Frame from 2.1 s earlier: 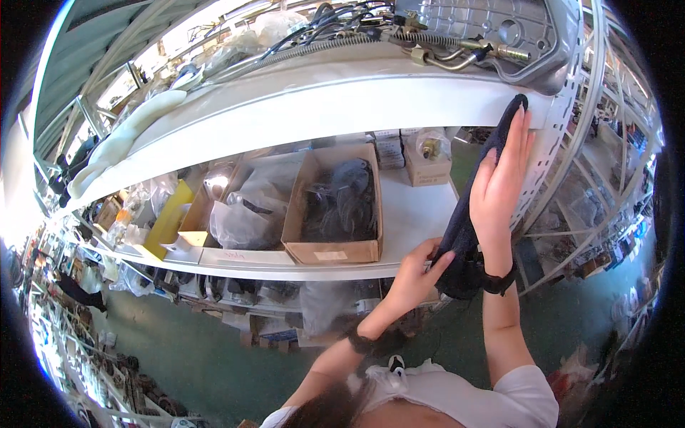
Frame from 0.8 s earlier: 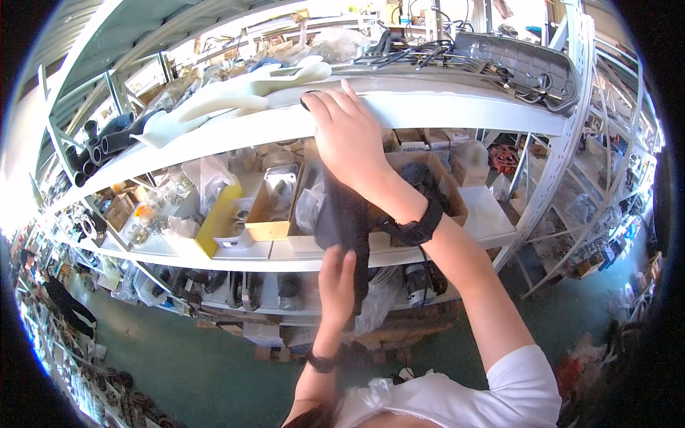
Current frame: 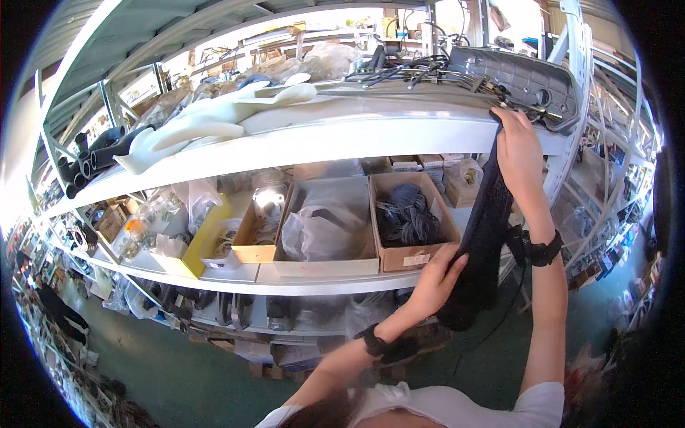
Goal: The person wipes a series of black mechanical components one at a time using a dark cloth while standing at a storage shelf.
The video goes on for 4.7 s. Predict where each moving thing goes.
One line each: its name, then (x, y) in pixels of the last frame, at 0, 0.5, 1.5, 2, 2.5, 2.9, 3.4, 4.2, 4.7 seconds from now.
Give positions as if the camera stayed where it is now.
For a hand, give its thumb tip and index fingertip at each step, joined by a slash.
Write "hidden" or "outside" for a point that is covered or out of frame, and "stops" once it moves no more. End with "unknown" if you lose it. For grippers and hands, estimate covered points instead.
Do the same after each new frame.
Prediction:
dark cleaning cloth: (487, 223) (410, 223) (383, 243) (387, 297) (391, 325) (384, 340) (384, 330) (390, 301) (406, 300)
left hand: (464, 261)/(465, 251) (391, 273)/(393, 262) (354, 288)/(350, 280) (359, 303)/(362, 287) (384, 311)/(390, 297) (380, 318)/(383, 307) (363, 339)/(357, 330) (367, 314)/(364, 302) (397, 315)/(382, 282)
right hand: (505, 132)/(496, 111) (416, 127)/(405, 103) (394, 151)/(380, 107) (407, 262)/(411, 261) (403, 320)/(396, 323) (394, 362)/(393, 344) (407, 315)/(407, 313) (415, 282)/(409, 272) (416, 291)/(412, 276)

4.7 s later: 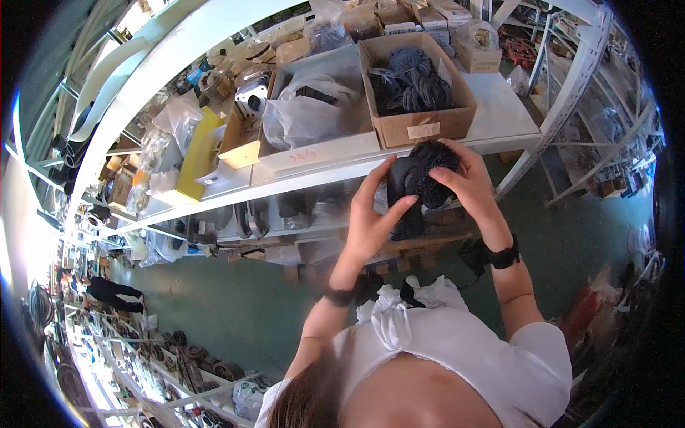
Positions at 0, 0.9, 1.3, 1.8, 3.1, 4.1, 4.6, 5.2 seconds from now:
dark cleaning cloth: (420, 182) (360, 188) (343, 175) (393, 66) (419, 66) (333, 121) (433, 105) (425, 114)
left hand: (411, 200)/(390, 160) (361, 192)/(348, 170) (330, 162)/(325, 153) outside/(386, 8) outside (312, 62)/(351, 67) (399, 46)/(435, 58) (380, 51)/(412, 57)
right hand: (430, 171)/(424, 151) (369, 165)/(369, 130) (355, 199)/(364, 167) (416, 27)/outside (422, 9)/outside (345, 81)/(340, 40) (477, 70)/(474, 75) (468, 68)/(454, 75)

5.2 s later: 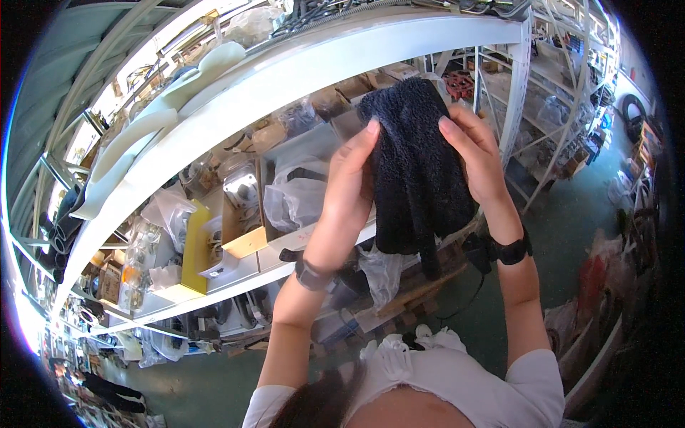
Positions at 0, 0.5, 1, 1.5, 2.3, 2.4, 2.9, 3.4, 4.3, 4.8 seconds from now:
dark cleaning cloth: (415, 169) (380, 164) (416, 183) (376, 91) (431, 59) (397, 66) (413, 53) (500, 112) (366, 193) (250, 253)
left hand: (370, 125)/(393, 124) (342, 116)/(371, 111) (396, 148)/(379, 140) (353, 124)/(354, 116) (410, 106)/(410, 98) (383, 121)/(377, 108) (414, 111)/(401, 98) (487, 79)/(487, 79) (331, 144)/(336, 136) (214, 203)/(218, 182)
right hand: (442, 122)/(431, 131) (414, 201)/(409, 184) (436, 141)/(428, 126) (329, 125)/(329, 87) (414, 83)/(408, 49) (373, 103)/(358, 68) (398, 90)/(385, 54) (498, 64)/(502, 39) (324, 122)/(313, 79) (198, 195)/(174, 162)

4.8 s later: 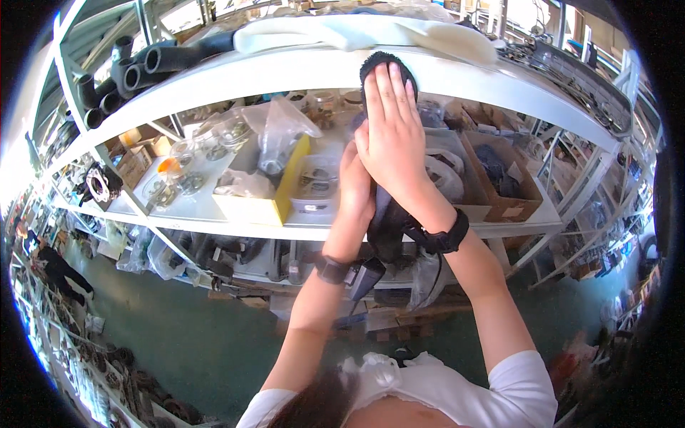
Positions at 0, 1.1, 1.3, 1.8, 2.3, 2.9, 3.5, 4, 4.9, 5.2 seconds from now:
dark cleaning cloth: (385, 203) (251, 207) (203, 209) (171, 209) (158, 213) (138, 191) (147, 219) (156, 211) (166, 199) (191, 193)
left hand: (368, 140)/(373, 123) (237, 144)/(245, 129) (188, 149)/(197, 136) (149, 157)/(162, 146) (136, 166)/(145, 157) (135, 202)/(134, 192) (151, 234)/(149, 217) (162, 228)/(161, 212) (166, 184)/(176, 168) (195, 191)/(207, 172)
right hand: (368, 122)/(373, 78) (219, 129)/(211, 89) (176, 138)/(167, 104) (137, 148)/(131, 123) (121, 159)/(114, 137) (132, 206)/(138, 164) (135, 236)/(136, 202) (147, 223)/(145, 188) (153, 139)/(141, 115) (191, 132)/(182, 94)

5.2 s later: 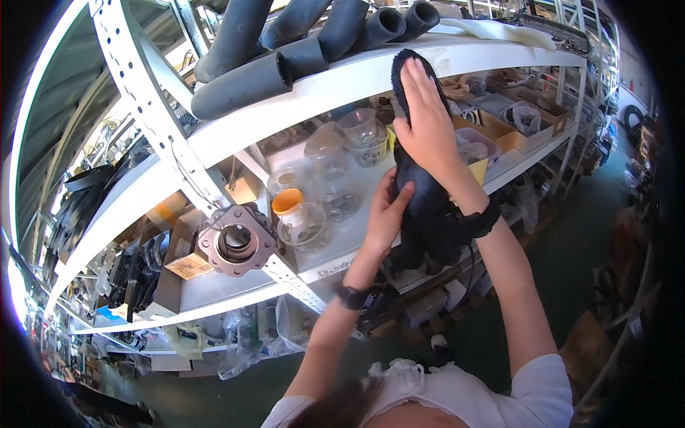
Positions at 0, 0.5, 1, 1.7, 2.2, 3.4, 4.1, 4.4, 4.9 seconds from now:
dark cleaning cloth: (420, 184) (357, 213) (326, 227) (400, 189) (420, 191) (510, 147) (512, 151) (493, 178) (467, 167)
left hand: (412, 184)/(403, 165) (356, 217)/(348, 198) (313, 228)/(306, 210) (387, 192)/(380, 173) (410, 201)/(399, 182) (503, 148)/(497, 140) (506, 159)/(492, 150) (479, 192)/(467, 181) (462, 251)/(452, 237)
right hand: (406, 113)/(406, 67) (333, 148)/(313, 103) (258, 168)/(224, 149) (376, 118)/(357, 78) (419, 130)/(433, 87) (500, 87)/(508, 56) (506, 98)/(510, 64) (466, 120)/(455, 87) (487, 183)/(478, 136)

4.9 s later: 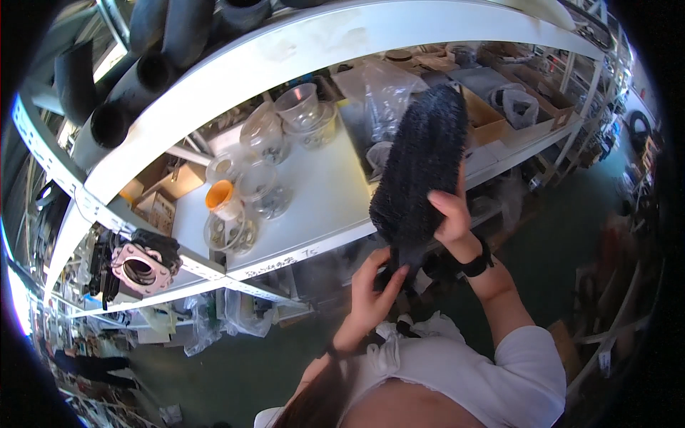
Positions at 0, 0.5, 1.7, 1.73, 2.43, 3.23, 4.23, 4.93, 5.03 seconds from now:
dark cleaning cloth: (420, 171) (369, 232) (328, 307) (333, 304) (350, 275) (311, 275) (217, 328) (205, 265) (211, 259)
left hand: (403, 269)/(392, 252) (340, 300)/(329, 283) (275, 308)/(269, 298) (284, 310)/(277, 299) (375, 305)/(371, 291) (346, 341)/(345, 331) (213, 330)/(211, 325) (221, 277)/(213, 262) (225, 277)/(220, 260)
right hand: (438, 202)/(438, 132) (391, 244)/(398, 171) (355, 292)/(343, 263) (354, 292)/(342, 265) (367, 273)/(356, 244) (315, 264)/(295, 240) (218, 326)/(203, 314) (214, 275)/(206, 258) (220, 271)/(213, 253)

